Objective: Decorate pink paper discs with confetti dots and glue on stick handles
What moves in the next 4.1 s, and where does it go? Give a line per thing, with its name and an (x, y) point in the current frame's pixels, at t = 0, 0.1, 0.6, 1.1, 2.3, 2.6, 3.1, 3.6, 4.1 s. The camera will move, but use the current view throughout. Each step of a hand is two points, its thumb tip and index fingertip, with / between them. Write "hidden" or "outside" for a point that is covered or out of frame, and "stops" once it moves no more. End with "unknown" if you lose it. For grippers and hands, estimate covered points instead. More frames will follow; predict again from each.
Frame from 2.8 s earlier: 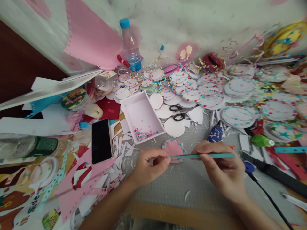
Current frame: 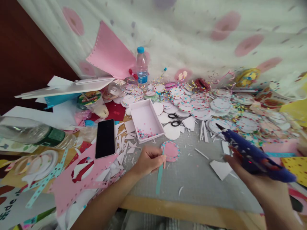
teal tweezers: (160, 174) (161, 173) (164, 172) (165, 173) (164, 172) (160, 170) (159, 163) (161, 159) (176, 171)
blue hot glue gun: (252, 155) (247, 154) (205, 156) (204, 158) (211, 152) (204, 148) (206, 150) stops
left hand: (167, 156)/(164, 168) (167, 156)/(163, 168) (169, 161)/(157, 169) (170, 164)/(156, 166) (168, 163)/(155, 166) (167, 156)/(162, 169) (165, 151)/(160, 163) (166, 151)/(161, 162) (172, 150)/(162, 166)
right hand: (228, 158)/(236, 154) (218, 150)/(227, 148) (192, 157)/(191, 145) (191, 157)/(189, 145) (203, 152)/(208, 139) (210, 159)/(209, 146) unknown

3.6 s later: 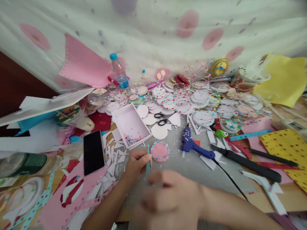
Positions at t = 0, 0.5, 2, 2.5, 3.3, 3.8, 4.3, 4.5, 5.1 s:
teal tweezers: (148, 164) (163, 173) (169, 156) (170, 156) (170, 155) (170, 155) (170, 156) (173, 155) (161, 131)
left hand: (152, 154)/(149, 167) (158, 153)/(151, 170) (157, 152)/(159, 158) (157, 152)/(159, 158) (158, 151)/(160, 157) (157, 152)/(160, 158) (158, 151)/(160, 158) (159, 151)/(159, 158) (154, 151)/(153, 158)
right hand: (149, 210)/(147, 199) (158, 165)/(156, 173) (165, 156)/(165, 155) (166, 156)/(166, 156) (166, 154)/(166, 154) (165, 154)/(166, 155) (165, 155)/(165, 156) (169, 153)/(169, 153) (157, 135)/(154, 133)

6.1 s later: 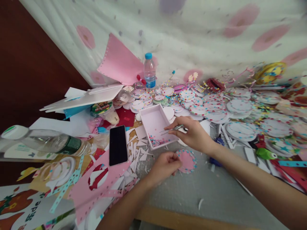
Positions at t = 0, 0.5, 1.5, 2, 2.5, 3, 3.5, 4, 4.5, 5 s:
teal tweezers: (173, 130) (193, 120) (195, 125) (190, 128) (183, 133) (186, 132) (190, 129) (186, 136) (184, 143) (186, 139)
left hand: (182, 163)/(181, 164) (183, 165)/(180, 164) (182, 165)/(178, 165) (183, 164)/(178, 164) (183, 164)/(179, 165) (184, 164)/(178, 164) (180, 159)/(176, 161) (177, 157)/(175, 158) (177, 159)/(176, 159) (178, 160)/(176, 160)
right hand: (168, 132)/(169, 130) (187, 123)/(190, 120) (191, 126)/(193, 124) (186, 128)/(188, 128) (179, 134)/(179, 132) (184, 132)/(184, 131) (186, 131)/(185, 130) (183, 137)/(184, 137) (184, 144)/(182, 143) (185, 140)/(183, 139)

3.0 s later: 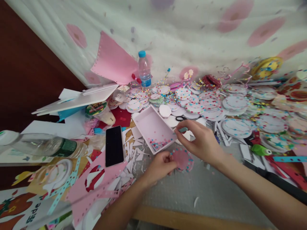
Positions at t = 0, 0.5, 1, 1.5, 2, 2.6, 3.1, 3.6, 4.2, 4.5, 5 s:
teal tweezers: (179, 132) (183, 129) (180, 136) (178, 143) (180, 139) (188, 137) (179, 144) (181, 148) (179, 144) (177, 143) (175, 140)
left hand: (179, 164)/(173, 164) (176, 159)/(171, 160) (172, 157)/(170, 158) (172, 158)/(171, 159) (173, 159)/(171, 160) (176, 162)/(171, 161) (171, 149)/(174, 156) (162, 146)/(173, 154) (162, 146)/(171, 162) stops
right hand: (178, 132)/(177, 130) (179, 131)/(179, 130) (176, 137)/(178, 136) (178, 144)/(176, 143) (179, 140)/(177, 138) (184, 138)/(182, 136) (187, 145)/(183, 145) (185, 149)/(181, 149) (179, 145)/(178, 145) (180, 143)/(179, 142) (178, 139)/(179, 141)

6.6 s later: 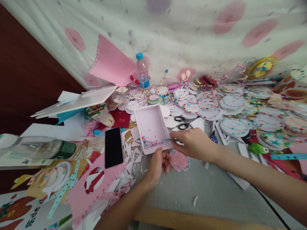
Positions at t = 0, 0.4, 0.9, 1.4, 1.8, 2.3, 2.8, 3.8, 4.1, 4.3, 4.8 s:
teal tweezers: (173, 141) (173, 138) (163, 141) (155, 141) (156, 142) (157, 136) (164, 135) (167, 137) (166, 137) (165, 137) (163, 136)
left hand: (162, 147)/(171, 162) (162, 146)/(170, 161) (162, 147)/(170, 161) (161, 146)/(170, 161) (161, 147)/(170, 161) (162, 147)/(169, 161) (161, 148)/(170, 162) (161, 145)/(171, 153) (160, 145)/(170, 160) (160, 146)/(169, 160) (160, 145)/(170, 154)
right hand: (174, 140)/(176, 141) (175, 139)/(173, 138) (164, 142)/(166, 145) (154, 139)/(156, 142) (155, 142)/(157, 144) (157, 138)/(158, 140) (162, 135)/(163, 137) (167, 138)/(165, 140) (155, 139)/(158, 142) (155, 139)/(157, 143) (163, 137)/(161, 139)

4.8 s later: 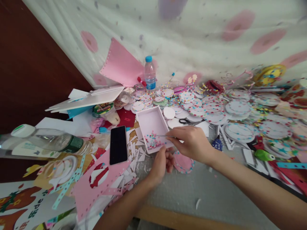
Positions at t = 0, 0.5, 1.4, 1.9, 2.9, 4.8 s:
teal tweezers: (169, 136) (177, 138) (197, 141) (211, 146) (214, 194) (195, 176)
pale pink confetti tray: (154, 129) (156, 128) (156, 127) (157, 127) (184, 156) (184, 158)
left hand: (165, 145)/(174, 154) (165, 145)/(173, 160) (164, 141)/(177, 152) (155, 140)/(152, 146) (163, 162)/(156, 158) (164, 158)/(161, 160)
right hand: (168, 137)/(167, 139) (162, 141)/(162, 144) (192, 141)/(188, 142) (208, 147)/(205, 146) (222, 202)/(209, 192) (208, 180)/(200, 180)

